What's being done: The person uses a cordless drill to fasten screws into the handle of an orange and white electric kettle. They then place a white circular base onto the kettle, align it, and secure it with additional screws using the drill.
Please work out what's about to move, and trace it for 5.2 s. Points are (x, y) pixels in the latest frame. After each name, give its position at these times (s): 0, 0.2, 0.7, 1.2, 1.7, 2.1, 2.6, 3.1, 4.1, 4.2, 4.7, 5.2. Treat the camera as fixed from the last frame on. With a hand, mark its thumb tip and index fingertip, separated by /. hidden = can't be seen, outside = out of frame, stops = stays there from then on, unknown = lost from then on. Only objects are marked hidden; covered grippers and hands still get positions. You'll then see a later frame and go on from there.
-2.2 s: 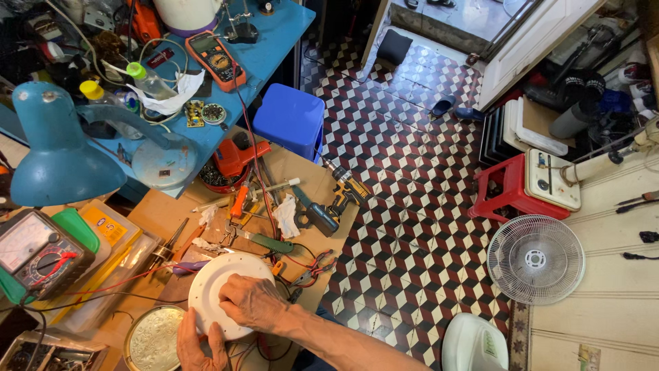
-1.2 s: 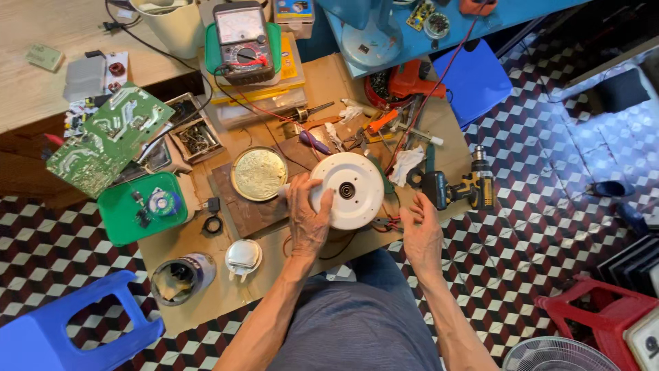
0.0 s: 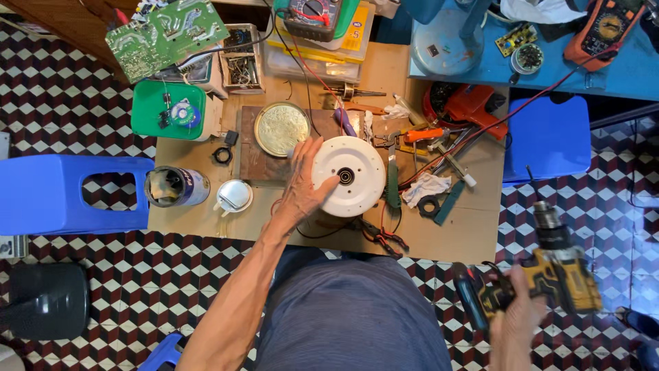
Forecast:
yellow and black cordless drill: (551, 273) (551, 262) (446, 215) (432, 208) (430, 206) (393, 173) (387, 167) (381, 169) (483, 202) (488, 222) (427, 196) (430, 197)
orange and white electric kettle with round white base: (346, 176) (353, 176) (357, 176) (358, 175) (359, 175) (359, 176) (359, 176) (361, 176) (364, 173) (368, 179) (358, 184) (358, 184)
left hand: (338, 183)/(318, 141) (343, 182)/(320, 144) (345, 178)/(323, 145) (345, 176)/(324, 145) (345, 176)/(325, 144) (346, 176)/(326, 145) (345, 177)/(325, 145) (346, 177)/(327, 143) (352, 173)/(335, 141) (352, 170)/(336, 142) (286, 134)/(281, 124) (267, 123)/(276, 115)
right hand: (514, 265)/(519, 262) (518, 268)/(524, 241) (423, 243)/(431, 239) (409, 237)/(416, 231) (408, 234)/(414, 228) (382, 203)/(380, 170) (374, 197)/(377, 168) (375, 193)/(370, 161) (442, 224)/(456, 203) (442, 222)/(453, 203) (404, 207)/(413, 189) (398, 211)/(410, 196)

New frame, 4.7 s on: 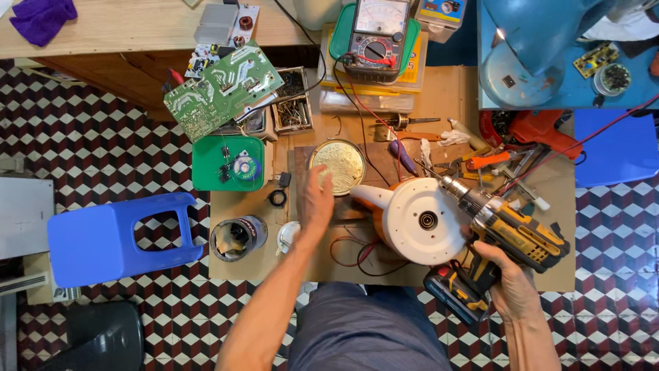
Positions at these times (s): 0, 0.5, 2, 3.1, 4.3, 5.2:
yellow and black cordless drill: (507, 235) (509, 237) (524, 325) (520, 340) (463, 302) (511, 213)
orange and white electric kettle with round white base: (420, 221) (420, 221) (431, 225) (431, 222) (413, 210) (415, 197)
left hand: (334, 175)/(327, 165) (307, 160)/(314, 151) (456, 217)/(461, 209) (453, 205)/(455, 199) (438, 199)/(432, 192) (434, 189)/(428, 185)
right hand: (480, 246)/(484, 223) (472, 250)/(480, 230) (482, 328)/(485, 312) (473, 349)/(475, 336) (441, 335)/(443, 317) (491, 216)/(496, 218)

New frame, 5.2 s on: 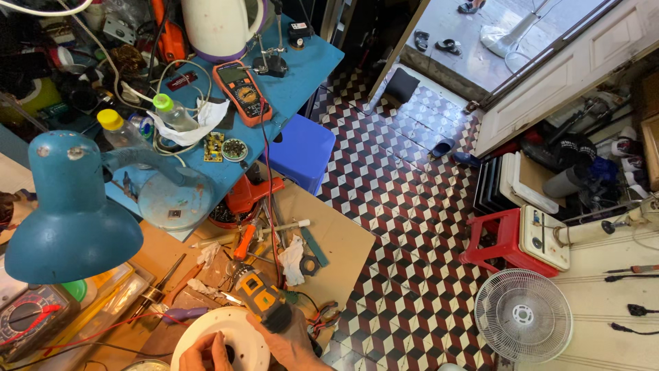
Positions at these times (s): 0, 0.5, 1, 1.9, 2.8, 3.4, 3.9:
orange and white electric kettle with round white base: (223, 345) outside outside (225, 363) (230, 367) outside outside
left hand: (218, 334)/(211, 338) outside/(202, 368) (207, 363)/(202, 359) (207, 354)/(203, 352) (221, 357)/(215, 354) outside/(202, 358) (230, 355)/(211, 338)
right hand: (250, 320)/(261, 308) (252, 339)/(255, 318) (248, 330)/(253, 309) (249, 326)/(256, 307) (248, 331)/(253, 318) (255, 335)/(259, 314) (252, 331)/(252, 312)

